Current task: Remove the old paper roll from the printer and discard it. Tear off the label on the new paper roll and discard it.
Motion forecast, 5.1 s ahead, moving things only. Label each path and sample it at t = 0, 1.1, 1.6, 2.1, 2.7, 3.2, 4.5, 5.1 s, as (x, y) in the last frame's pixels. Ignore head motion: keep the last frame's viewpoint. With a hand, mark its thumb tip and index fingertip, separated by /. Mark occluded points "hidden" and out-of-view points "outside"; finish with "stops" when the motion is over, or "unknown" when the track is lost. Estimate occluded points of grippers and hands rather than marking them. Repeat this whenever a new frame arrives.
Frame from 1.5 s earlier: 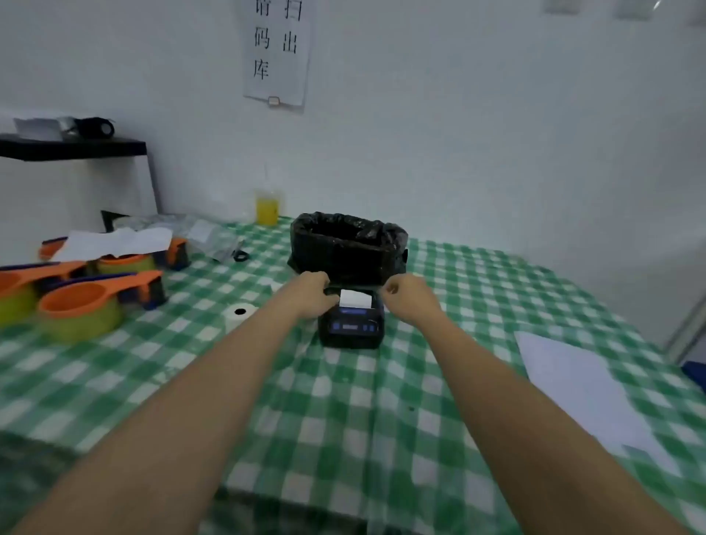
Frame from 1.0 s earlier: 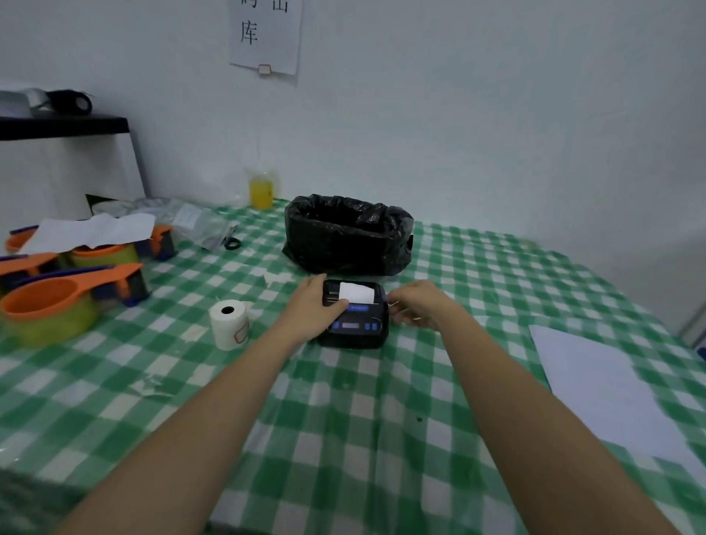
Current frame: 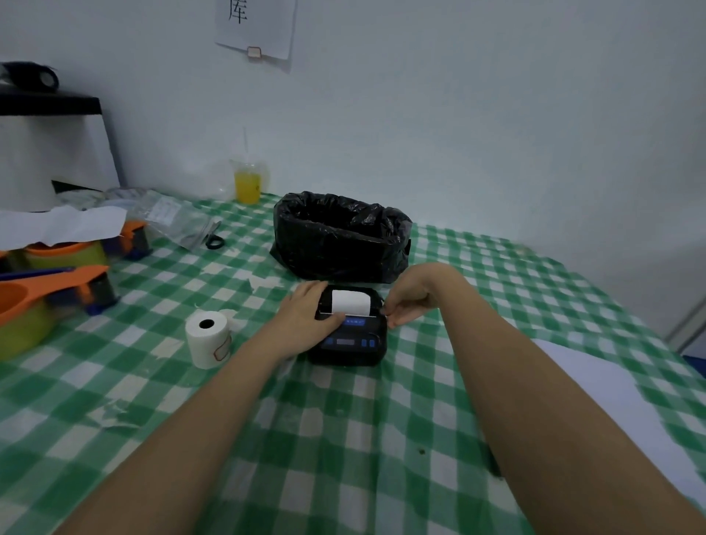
nearly used-up white paper roll: (351, 302) (351, 302) (353, 287) (382, 168) hidden hidden hidden hidden
full white paper roll: (208, 339) (208, 339) (208, 339) (208, 339) (208, 339) (208, 340) (300, 297) (297, 289)
small red-bordered sticker label: (222, 350) (222, 350) (222, 350) (222, 350) (222, 350) (222, 350) (222, 350) (315, 268)
left hand: (344, 312)/(327, 280) (346, 316)/(323, 253) (347, 316)/(318, 255) (314, 240)/(312, 226) (285, 239)/(286, 229) (237, 335)/(215, 305) (295, 244)/(303, 261) (288, 236)/(296, 255)
right hand: (386, 313)/(388, 319) (376, 270)/(376, 261) (354, 295)/(365, 304) (380, 176)/(383, 183) (323, 212)/(321, 208) (264, 301)/(259, 291) (316, 284)/(312, 273) (313, 286)/(309, 274)

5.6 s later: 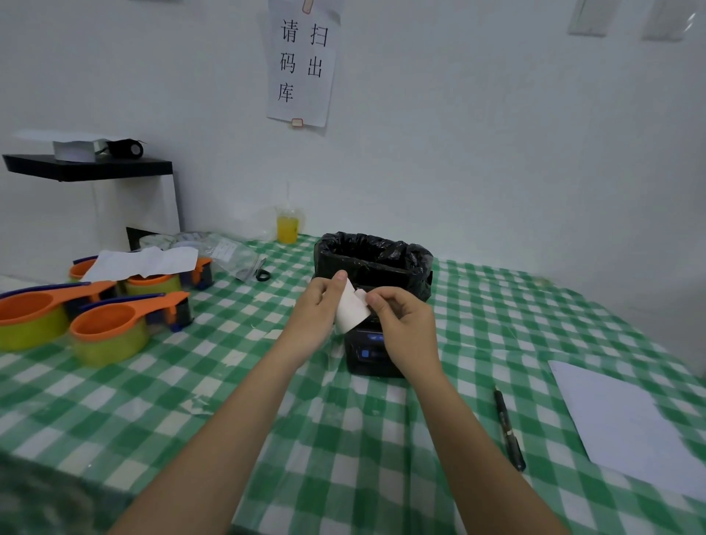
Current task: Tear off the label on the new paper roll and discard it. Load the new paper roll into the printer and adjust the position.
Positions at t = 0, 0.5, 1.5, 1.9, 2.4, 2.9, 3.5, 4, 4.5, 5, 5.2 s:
full white paper roll: (351, 308) (352, 306) (360, 256) (358, 252) (356, 252) (362, 258) (389, 297) (380, 308) (375, 319) stops
small red-bordered sticker label: (361, 295) (383, 289) (389, 234) (384, 244) hidden hidden hidden hidden hidden hidden hidden
left hand: (341, 269)/(346, 284) (340, 270)/(344, 284) (356, 238)/(356, 255) (352, 231)/(353, 249) (351, 233)/(352, 250) (346, 240)/(356, 252) (380, 298)/(381, 281) (359, 288)/(364, 279) (360, 299)/(367, 292) (362, 301)/(364, 285) (360, 300)/(364, 284)
right hand: (371, 295)/(364, 296) (395, 289)/(390, 288) (385, 223)/(389, 228) (396, 234)/(390, 230) (396, 233)/(385, 233) (356, 283)/(366, 260) (391, 303)/(392, 282) (384, 315)/(381, 297) (379, 328)/(375, 316) (379, 329)/(377, 317) (378, 327)/(376, 322)

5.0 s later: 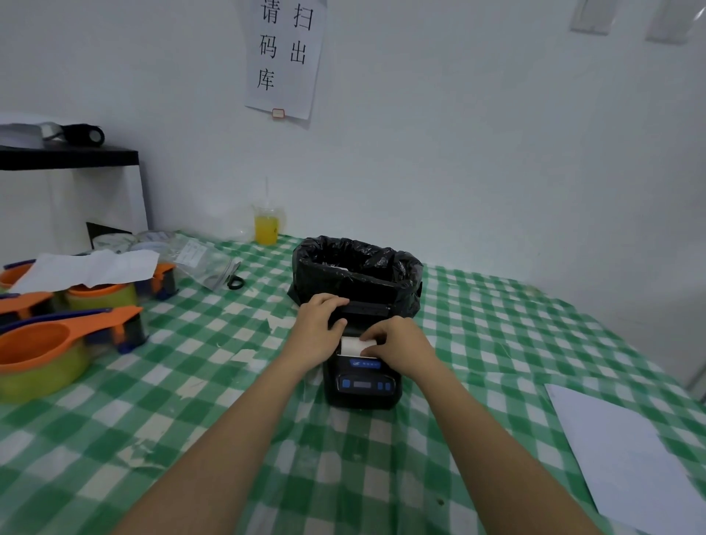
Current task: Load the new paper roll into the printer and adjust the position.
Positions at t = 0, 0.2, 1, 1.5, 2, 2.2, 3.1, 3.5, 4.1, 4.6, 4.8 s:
left hand: (344, 319)/(347, 300) (342, 319)/(346, 299) (338, 313)/(344, 291) (339, 315)/(348, 300) (353, 349)/(348, 353) (350, 345)/(343, 353) (326, 312)/(345, 290) (320, 321)/(345, 305) (323, 353)/(343, 311) stops
right hand: (362, 351)/(361, 336) (362, 349)/(359, 343) (364, 346)/(360, 349) (365, 347)/(361, 352) (368, 347)/(364, 354) (370, 346)/(364, 354) (366, 341)/(363, 346) (369, 329)/(364, 333) (367, 331)/(367, 334) (391, 333)/(400, 336) (387, 345)/(406, 345)

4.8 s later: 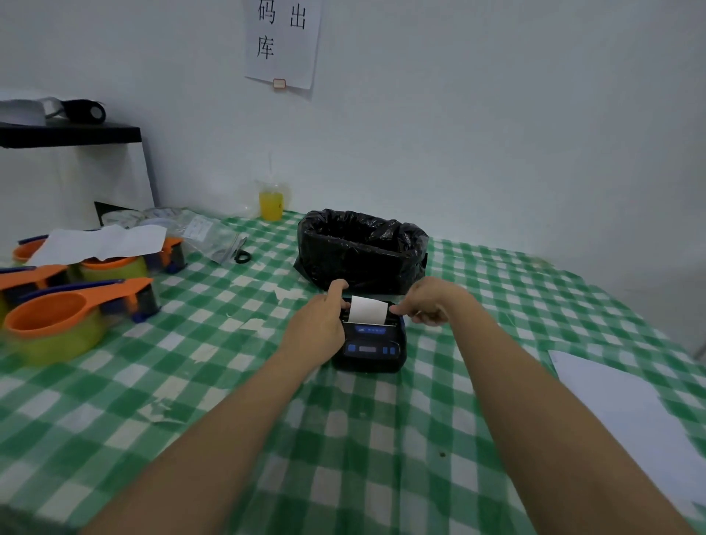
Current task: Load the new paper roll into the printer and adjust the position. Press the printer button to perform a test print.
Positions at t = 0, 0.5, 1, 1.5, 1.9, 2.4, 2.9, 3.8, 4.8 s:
left hand: (332, 317)/(345, 282) (332, 313)/(344, 277) (344, 323)/(337, 303) (349, 348)/(347, 333) (352, 347)/(352, 336) (353, 347)/(350, 331) (353, 344)/(343, 328) (353, 342)/(336, 325) (344, 335)/(335, 318)
right hand: (392, 313)/(410, 312) (391, 318)/(409, 318) (394, 321)/(394, 319) (410, 332)/(397, 327) (415, 336)/(400, 326) (415, 337)/(402, 326) (412, 337)/(400, 327) (412, 340)/(399, 326) (405, 340)/(395, 329)

